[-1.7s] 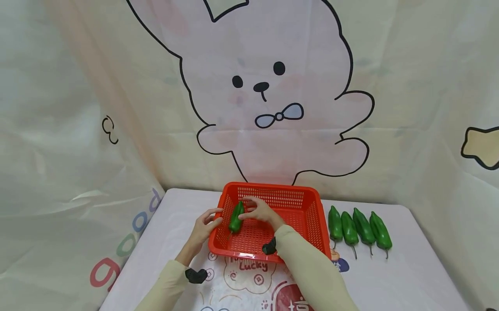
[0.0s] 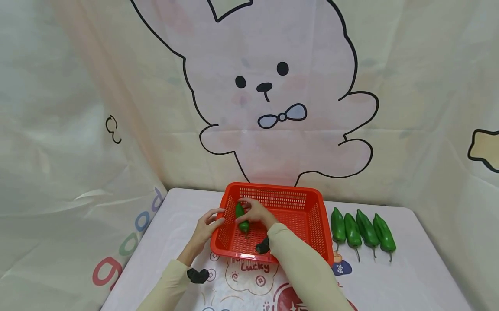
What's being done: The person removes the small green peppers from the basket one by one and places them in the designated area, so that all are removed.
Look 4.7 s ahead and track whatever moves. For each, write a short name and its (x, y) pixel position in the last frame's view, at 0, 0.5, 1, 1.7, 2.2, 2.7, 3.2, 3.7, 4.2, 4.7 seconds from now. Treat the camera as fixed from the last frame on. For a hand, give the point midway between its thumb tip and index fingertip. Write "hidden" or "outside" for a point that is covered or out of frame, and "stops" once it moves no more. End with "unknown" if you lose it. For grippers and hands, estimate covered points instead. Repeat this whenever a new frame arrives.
small green pepper: (242, 219) (242, 217) (243, 213) (243, 213) (251, 205) (266, 196) (281, 193) (293, 194) (312, 196) (334, 200)
right hand: (239, 212) (241, 209) (242, 204) (244, 204) (252, 195) (267, 186) (283, 184) (296, 182) (316, 185) (341, 189)

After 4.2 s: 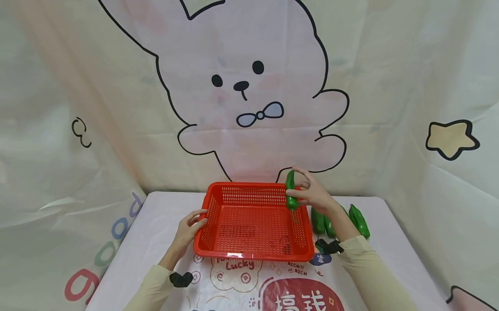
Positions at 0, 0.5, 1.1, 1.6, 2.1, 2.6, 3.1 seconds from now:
small green pepper: (291, 191) (312, 194) (335, 202) (354, 210) (369, 214) (376, 217) (374, 218)
right hand: (294, 180) (318, 183) (342, 192) (360, 201) (374, 209) (379, 212) (378, 215)

